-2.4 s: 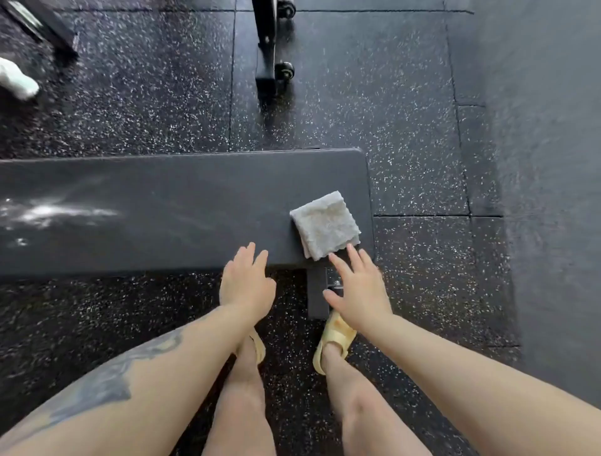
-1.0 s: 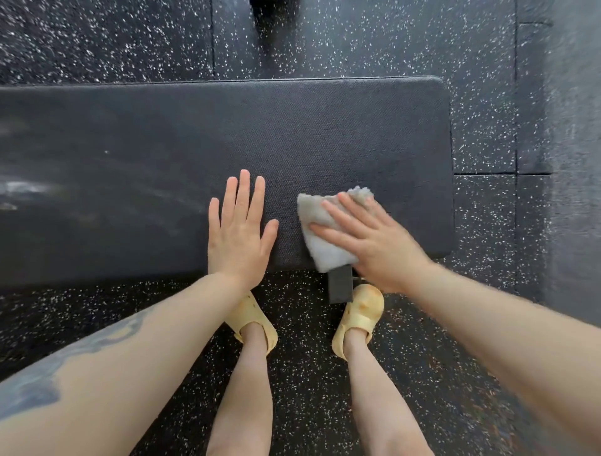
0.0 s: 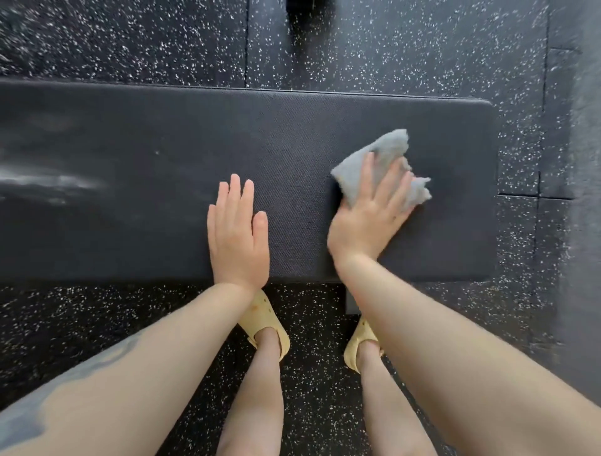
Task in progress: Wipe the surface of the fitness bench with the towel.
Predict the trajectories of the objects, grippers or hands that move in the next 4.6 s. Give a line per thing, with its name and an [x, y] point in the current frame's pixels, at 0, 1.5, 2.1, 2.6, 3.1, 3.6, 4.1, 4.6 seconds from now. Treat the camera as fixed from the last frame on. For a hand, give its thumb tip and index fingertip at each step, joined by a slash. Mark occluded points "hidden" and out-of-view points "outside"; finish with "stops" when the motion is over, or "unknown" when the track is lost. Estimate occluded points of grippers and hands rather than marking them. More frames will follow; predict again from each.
light gray towel: [380, 173] [354, 139] [308, 130] [369, 218] [480, 211] [397, 156] [255, 177] [181, 248]
left hand: [255, 210]/[245, 179] [203, 187]/[192, 157] [243, 165]/[232, 132] [308, 186]/[305, 146] [341, 186]/[348, 150] [291, 202]/[304, 168] [223, 214]/[220, 175] [139, 228]/[122, 188]
right hand: [355, 196]/[371, 159] [357, 174]/[343, 134] [298, 170]/[291, 130] [387, 242]/[360, 213] [471, 246]/[471, 200] [375, 193]/[381, 152] [255, 214]/[245, 183] [217, 269]/[185, 259]

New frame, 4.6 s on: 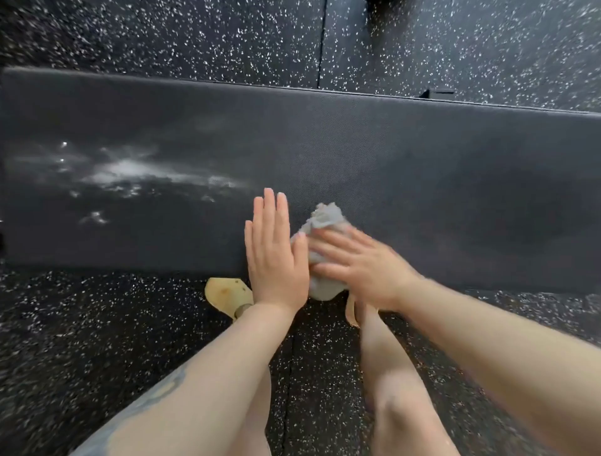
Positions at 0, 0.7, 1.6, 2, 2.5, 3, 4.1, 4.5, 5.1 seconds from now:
light gray towel: [323, 249] [267, 166] [216, 228] [233, 229] [281, 126] [129, 163] [58, 119] [9, 121] [152, 161]
left hand: [296, 230]/[277, 191] [228, 238]/[191, 218] [177, 252]/[146, 236] [151, 233]/[128, 205] [130, 239]/[101, 220] [104, 240]/[73, 232] [49, 244]/[28, 249] [49, 255]/[30, 261] [58, 211]/[16, 191]
right hand: [344, 269]/[315, 258] [264, 210]/[246, 172] [253, 241]/[212, 228] [264, 247]/[221, 231] [285, 172]/[272, 128] [138, 209]/[121, 173] [75, 174]/[39, 135] [37, 163]/[4, 142] [184, 171]/[149, 164]

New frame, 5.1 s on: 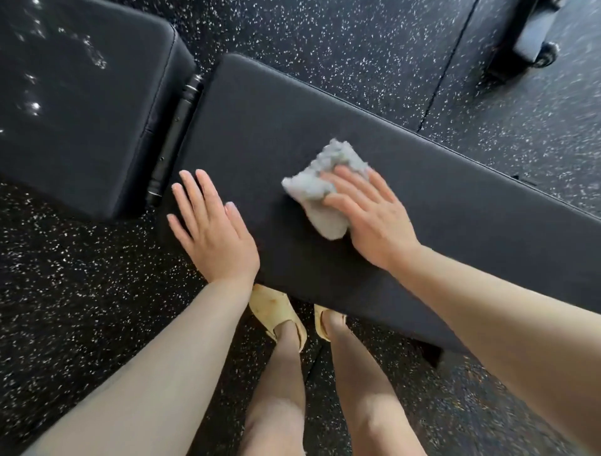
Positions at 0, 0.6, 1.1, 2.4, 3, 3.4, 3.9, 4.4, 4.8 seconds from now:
light gray towel: [328, 187] [333, 163] [411, 256] [402, 178] [299, 73] [259, 52] [305, 84] [373, 156] [388, 166]
left hand: [222, 207]/[191, 175] [277, 182]/[253, 141] [341, 211]/[319, 175] [295, 128]/[277, 82] [266, 126]/[236, 94] [258, 112]/[241, 89] [276, 122]/[257, 88] [275, 126]/[258, 86] [303, 138]/[290, 97]
right hand: [353, 206]/[328, 190] [315, 193]/[310, 175] [434, 277]/[406, 260] [404, 207]/[388, 175] [293, 68]/[301, 74] [259, 47]/[253, 51] [294, 116]/[285, 91] [390, 181]/[367, 157] [397, 198]/[377, 165]

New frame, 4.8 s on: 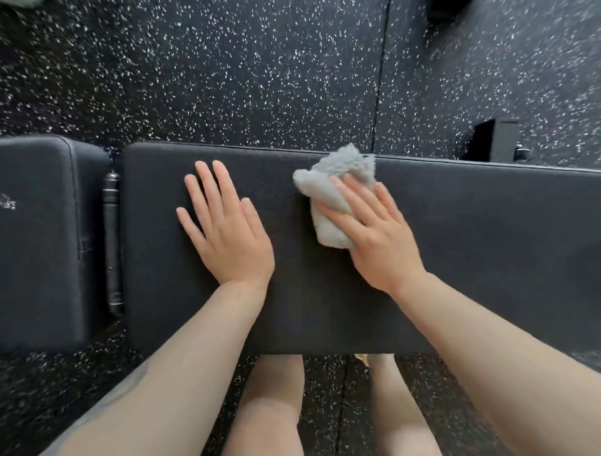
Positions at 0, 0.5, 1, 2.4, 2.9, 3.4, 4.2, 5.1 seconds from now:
light gray towel: [337, 195] [415, 159] [373, 159] [519, 175] [477, 185] [496, 198] [503, 205] outside
left hand: [238, 203]/[209, 167] [274, 201]/[246, 165] [301, 206]/[293, 166] [372, 203]/[349, 166] [405, 189]/[364, 166] [405, 191]/[370, 165] [443, 198]/[437, 157] [554, 181]/[548, 153]
right hand: [357, 224]/[325, 198] [411, 202]/[407, 156] [352, 193]/[354, 150] [469, 199]/[493, 159] [467, 221]/[458, 182] [512, 227]/[485, 200] [511, 246]/[486, 209] outside

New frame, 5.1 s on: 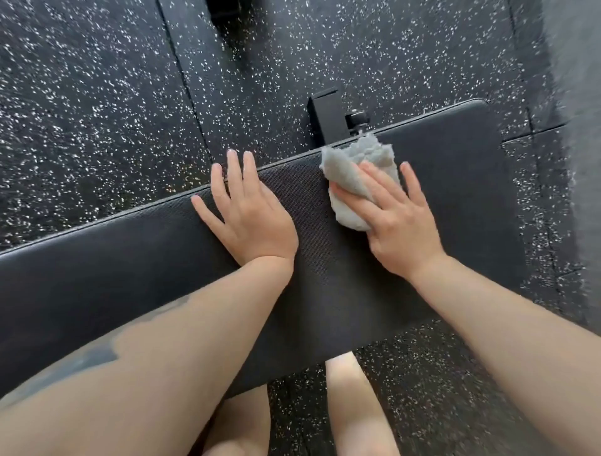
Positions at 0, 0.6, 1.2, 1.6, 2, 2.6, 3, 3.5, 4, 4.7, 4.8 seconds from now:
light gray towel: [360, 181] [396, 120] [455, 175] [437, 164] [432, 240] [509, 247] [520, 220] [417, 244] [301, 328] [334, 270] [271, 310]
left hand: [256, 184]/[244, 155] [260, 184]/[244, 153] [367, 149]/[359, 114] [368, 150]/[363, 115] [372, 154]/[379, 114] [412, 219]/[419, 177] [412, 219]/[422, 180] [372, 235]/[377, 192] [240, 318]/[210, 287] [171, 369]/[142, 338] [167, 367]/[136, 339]
right hand: [375, 212]/[341, 180] [374, 161]/[379, 108] [463, 212]/[431, 178] [453, 195]/[426, 175] [450, 262]/[420, 243] [473, 268]/[489, 232] [484, 241]/[501, 209] [388, 276]/[388, 243] [321, 354]/[291, 346] [311, 303]/[313, 262] [249, 353]/[241, 309]

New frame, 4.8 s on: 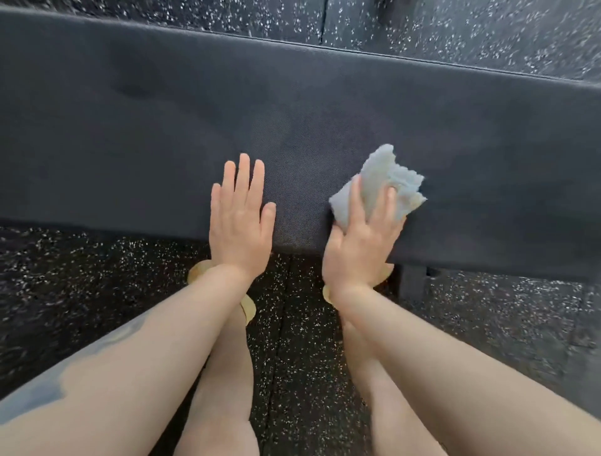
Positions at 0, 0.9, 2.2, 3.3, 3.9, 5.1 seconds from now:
light gray towel: [378, 190] [181, 199] [93, 183] [9, 79] outside outside
left hand: [264, 200]/[253, 161] [111, 185]/[96, 147] [43, 187]/[14, 152] outside outside outside
right hand: [337, 222]/[349, 181] [187, 238]/[161, 204] [130, 204]/[93, 198] [9, 117]/outside outside outside

